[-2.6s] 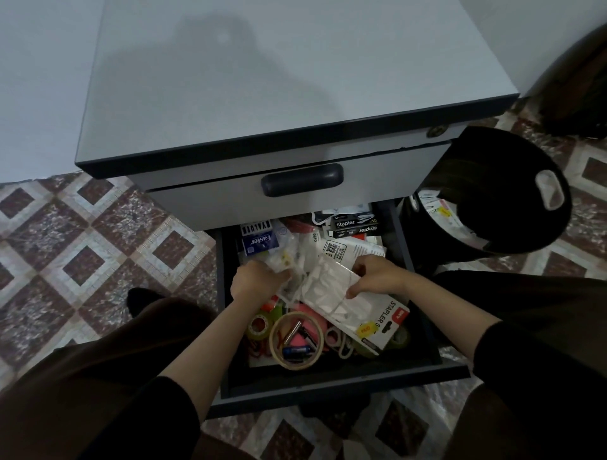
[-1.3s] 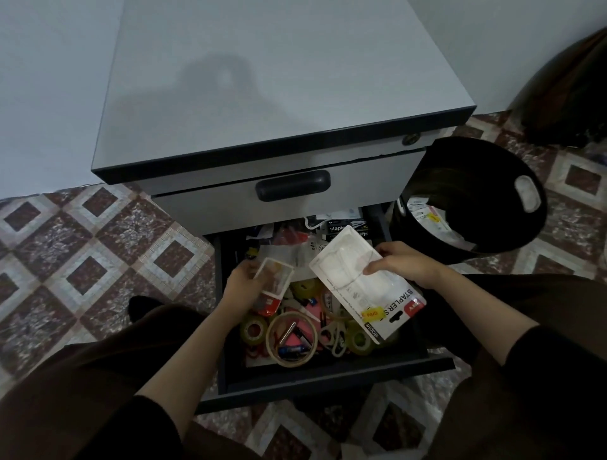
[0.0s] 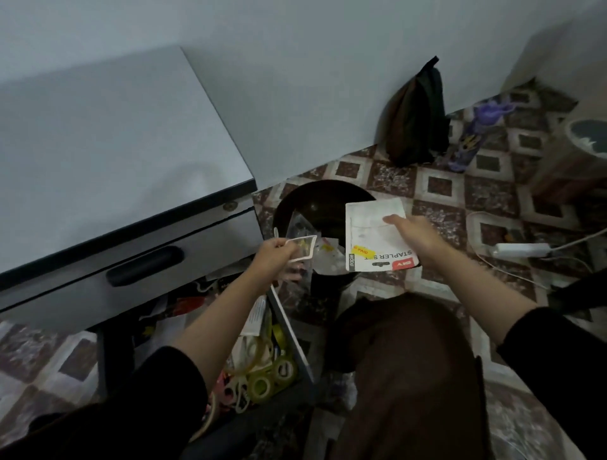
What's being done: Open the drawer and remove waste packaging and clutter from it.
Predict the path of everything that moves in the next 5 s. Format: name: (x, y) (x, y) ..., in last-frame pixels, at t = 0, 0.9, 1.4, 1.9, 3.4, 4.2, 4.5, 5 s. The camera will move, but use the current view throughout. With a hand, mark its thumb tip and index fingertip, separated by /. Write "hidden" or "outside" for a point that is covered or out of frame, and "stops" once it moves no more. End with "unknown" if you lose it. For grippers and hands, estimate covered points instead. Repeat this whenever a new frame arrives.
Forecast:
white stapler set package: (379, 235) (373, 240) (329, 251) stops
clear wrapper with small white-edged blister: (300, 250) (325, 248) hidden hidden hidden hidden hidden hidden
bunch of clear bags with purple label: hidden hidden hidden (157, 339) (167, 337) (176, 365) (180, 364) (191, 365)
bunch of white and red DIY packaging cards: (252, 315) (252, 315) (252, 315) (252, 315) (229, 320) (234, 335) stops
left hand: (298, 247)/(299, 251) (300, 214)/(298, 221) (289, 229)/(288, 235) (202, 326)/(210, 327) (177, 363)/(168, 330) (194, 392)/(190, 344) (164, 336)/(153, 324) (194, 328)/(177, 309)
right hand: (385, 218)/(384, 224) (375, 218)/(377, 222) (351, 208)/(363, 216) (277, 271)/(275, 277) (230, 329)/(245, 295) (227, 312)/(238, 321) stops

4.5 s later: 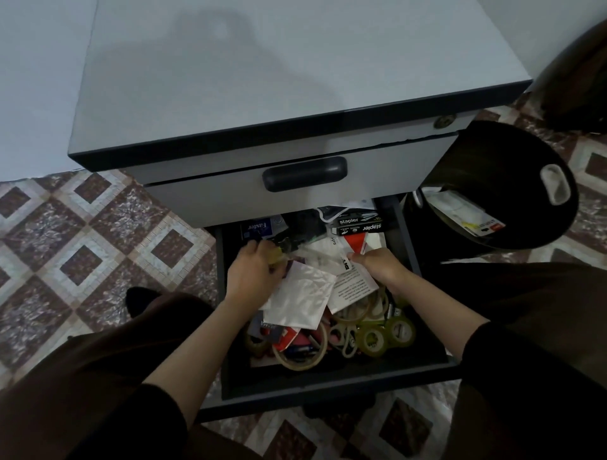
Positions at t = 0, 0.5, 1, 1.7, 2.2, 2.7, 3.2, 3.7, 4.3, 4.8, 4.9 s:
bunch of clear bags with purple label: (297, 292) (297, 293) (292, 298) (292, 295) (288, 297) (290, 306) (295, 286) (301, 284) (298, 293) stops
bunch of white and red DIY packaging cards: (341, 275) (344, 276) (343, 276) (342, 274) (340, 271) (346, 278) (369, 276) (374, 277) (357, 287) (353, 291) (353, 293)
left hand: (283, 257)/(270, 241) (307, 257)/(284, 231) (280, 254)/(270, 243) (295, 257)/(267, 244) (274, 254)/(257, 240) (266, 270)/(265, 262) (267, 249)/(260, 243) (286, 270)/(276, 260) (292, 282)/(283, 272) (300, 288)/(290, 271) (294, 288)/(289, 271)
right hand: (348, 254)/(350, 262) (351, 253)/(350, 264) (352, 253)/(352, 264) (352, 252)/(352, 264) (352, 268)/(357, 270) (358, 283)/(355, 278) (394, 265)/(393, 270) (411, 256)/(408, 251) (364, 288)/(364, 280) (354, 290)/(357, 278) (355, 288)/(358, 279)

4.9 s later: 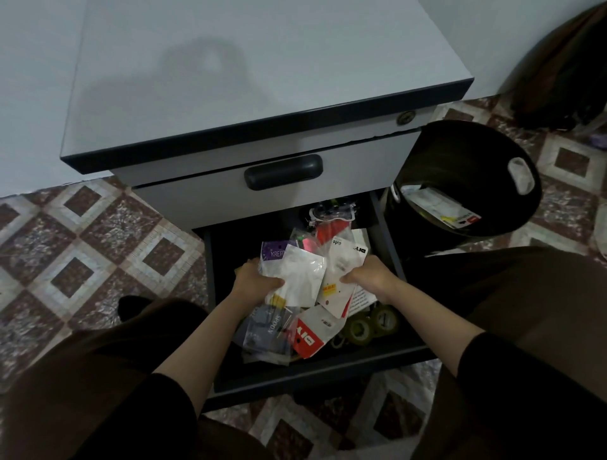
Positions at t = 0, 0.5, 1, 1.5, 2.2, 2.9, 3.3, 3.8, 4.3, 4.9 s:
bunch of clear bags with purple label: (285, 289) (267, 271) (266, 272) (262, 275) (397, 241) (454, 187) (455, 218) (455, 218) hidden hidden
bunch of white and red DIY packaging cards: (339, 286) (341, 279) (342, 282) (346, 288) (508, 206) (552, 168) (519, 184) (464, 179) (443, 199) (443, 199)
left hand: (281, 283)/(277, 268) (257, 270)/(250, 254) (254, 267)/(249, 249) (249, 268)/(242, 251) (392, 233)/(385, 212) (455, 164)/(444, 167) (433, 166)/(417, 180) (456, 150)/(419, 161) (450, 161)/(427, 168) (315, 254)/(328, 260)
right hand: (340, 281)/(342, 272) (348, 276)/(347, 266) (354, 283)/(349, 275) (360, 291)/(354, 283) (551, 213)/(546, 200) (595, 162)/(587, 158) (553, 176)/(550, 173) (488, 171)/(492, 172) (496, 184)/(488, 189) (394, 221)/(382, 230)

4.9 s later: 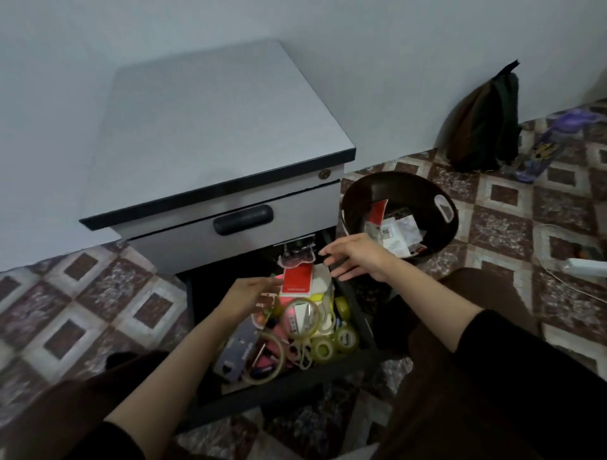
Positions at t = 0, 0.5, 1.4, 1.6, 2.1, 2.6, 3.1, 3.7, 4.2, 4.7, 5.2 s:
grey spoon packaging card: (241, 344) (248, 343) (239, 318) (247, 307) (264, 324) (260, 326) (254, 326) (249, 330) (246, 330) (238, 330) (242, 322)
red card with clear blister and black stapler box: (297, 269) (297, 269) (297, 269) (297, 269) (298, 275) (293, 275) (287, 275) (288, 277) (289, 278) (300, 282) (312, 290)
left hand: (270, 279)/(283, 284) (235, 321)/(232, 316) (231, 297)/(227, 301) (244, 285)/(241, 289) (274, 301)/(258, 287) (265, 300)/(252, 291) (260, 301)/(243, 296) (256, 304)/(239, 298) (254, 304)/(239, 298) (249, 304)/(236, 299) (240, 303)/(244, 305)
right hand: (328, 248)/(321, 255) (302, 286)/(301, 288) (305, 284)/(304, 288) (302, 262)/(305, 276) (304, 246)/(311, 264) (294, 241)/(304, 255) (284, 255)/(295, 259) (270, 249)/(301, 253) (283, 267)/(293, 260) (295, 272)/(299, 269) (301, 281)/(299, 275)

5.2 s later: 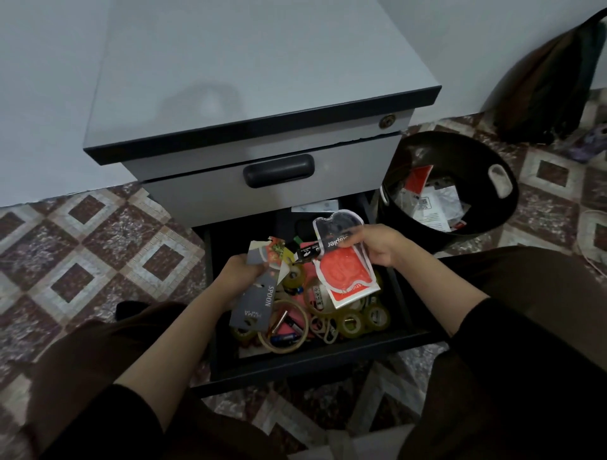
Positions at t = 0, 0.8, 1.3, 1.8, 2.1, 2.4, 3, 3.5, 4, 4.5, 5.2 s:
grey spoon packaging card: (260, 285) (312, 258) (408, 205) (434, 185) hidden hidden hidden hidden hidden hidden hidden
red card with clear blister and black stapler box: (343, 259) (410, 238) (509, 179) (489, 186) (449, 200) stops
left hand: (266, 266)/(269, 269) (306, 252)/(317, 250) (403, 196)/(408, 196) (430, 174)/(425, 174) (417, 198)/(408, 199) (390, 206)/(390, 211) (296, 265)/(290, 260) (311, 251)/(304, 233) (321, 233)/(310, 206) (311, 253)/(305, 236) (299, 260)/(299, 243)
right hand: (335, 248)/(331, 242) (409, 221)/(409, 213) (539, 153)/(540, 143) (508, 169)/(519, 154) (477, 179)/(484, 159) (470, 176)/(469, 179) (344, 242)/(341, 249) (335, 257)/(328, 245) (334, 256)/(327, 241) (338, 258)/(334, 258) (324, 232)/(327, 210)

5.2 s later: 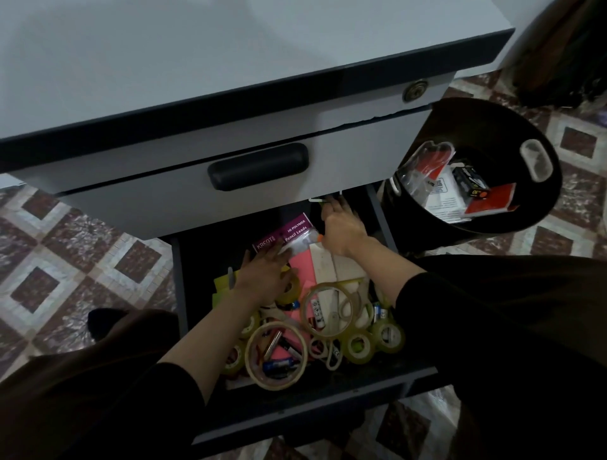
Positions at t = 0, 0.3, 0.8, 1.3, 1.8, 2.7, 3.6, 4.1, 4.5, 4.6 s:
purple pencil lead packet: (286, 239) (288, 240) (291, 241) (292, 241) (289, 240) (379, 214) (449, 186) stops
small clear blister with white rim: (324, 201) (326, 218) (330, 217) (327, 219) (327, 248) (521, 206) hidden hidden hidden hidden
left hand: (293, 267)/(292, 243) (288, 264)/(289, 249) (274, 254)/(267, 241) (277, 254)/(264, 238) (271, 253)/(269, 247) (405, 226)/(402, 209) (416, 212)/(397, 194) (319, 265)/(318, 257) (268, 344)/(254, 312) (280, 368)/(269, 327)
right hand: (322, 231)/(325, 202) (335, 245)/(326, 222) (337, 237)/(340, 204) (332, 236)/(333, 202) (330, 264)/(332, 236) (483, 227)/(527, 222) (518, 151)/(512, 174) (409, 229)/(399, 234) (320, 313)/(325, 272) (317, 326)/(329, 279)

